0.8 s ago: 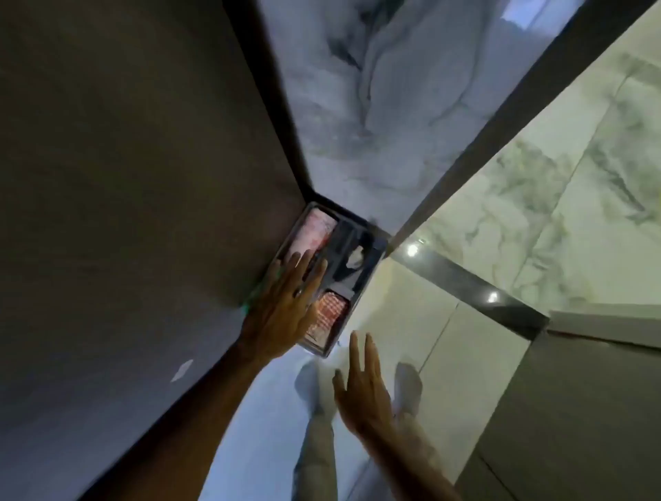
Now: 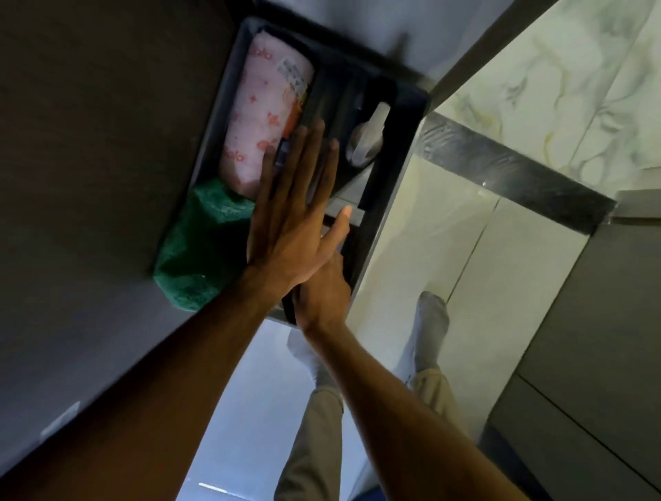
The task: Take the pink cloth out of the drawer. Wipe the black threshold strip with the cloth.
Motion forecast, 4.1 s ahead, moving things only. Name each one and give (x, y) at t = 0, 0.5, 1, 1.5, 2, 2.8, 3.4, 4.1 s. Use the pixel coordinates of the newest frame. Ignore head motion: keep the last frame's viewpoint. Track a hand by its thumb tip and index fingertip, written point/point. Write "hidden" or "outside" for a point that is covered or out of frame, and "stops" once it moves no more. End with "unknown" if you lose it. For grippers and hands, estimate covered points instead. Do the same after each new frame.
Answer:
pink and white checked cloth: hidden hidden (575, 182) (489, 137) (469, 136) (424, 151) (457, 152) (517, 165)
left hand: (350, 205)/(327, 139) (485, 274)/(454, 204) (490, 222)/(473, 194) (416, 202)/(405, 178) (410, 200)/(397, 180) (420, 202)/(396, 181) (422, 200)/(403, 177) (434, 207)/(430, 185)

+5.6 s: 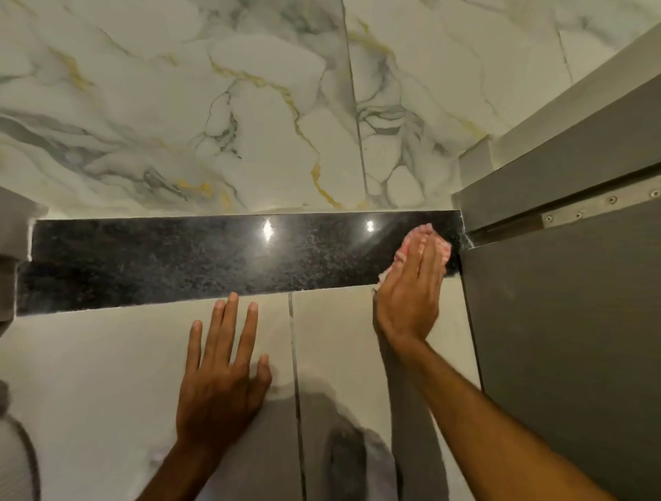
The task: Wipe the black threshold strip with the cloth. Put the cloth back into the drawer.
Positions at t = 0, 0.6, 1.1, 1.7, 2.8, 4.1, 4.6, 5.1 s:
pink and white checked cloth: (421, 248) (413, 211) (401, 234) (284, 211) (42, 259) (111, 220) (121, 222) outside
left hand: (261, 355)/(246, 307) (263, 351)/(247, 304) (264, 353)/(247, 306) (221, 367)/(205, 321) (120, 388)/(84, 356) (119, 390)/(80, 358) (119, 388)/(83, 357) outside
right hand: (398, 264)/(424, 236) (395, 212)/(420, 189) (375, 232)/(409, 215) (258, 238)/(277, 197) (35, 307)/(34, 251) (87, 254)/(92, 200) (118, 255)/(106, 203) outside/(92, 459)

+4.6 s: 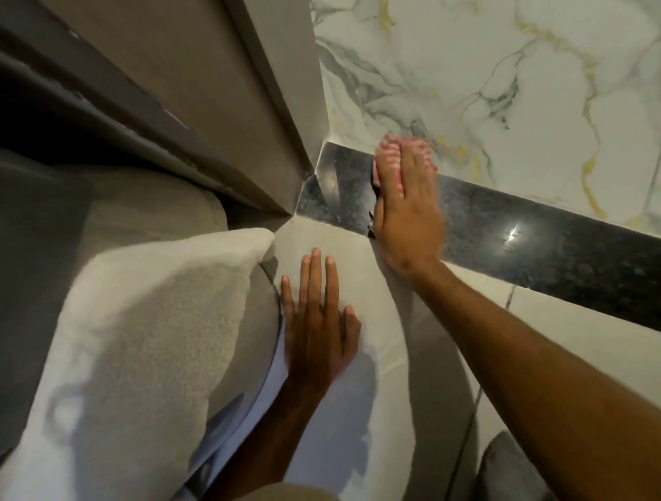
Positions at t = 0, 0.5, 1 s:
pink and white checked cloth: (400, 163) (500, 422) hidden
left hand: (344, 301)/(323, 264) (438, 449)/(367, 308) unknown
right hand: (384, 192)/(395, 142) outside/(492, 380) unknown

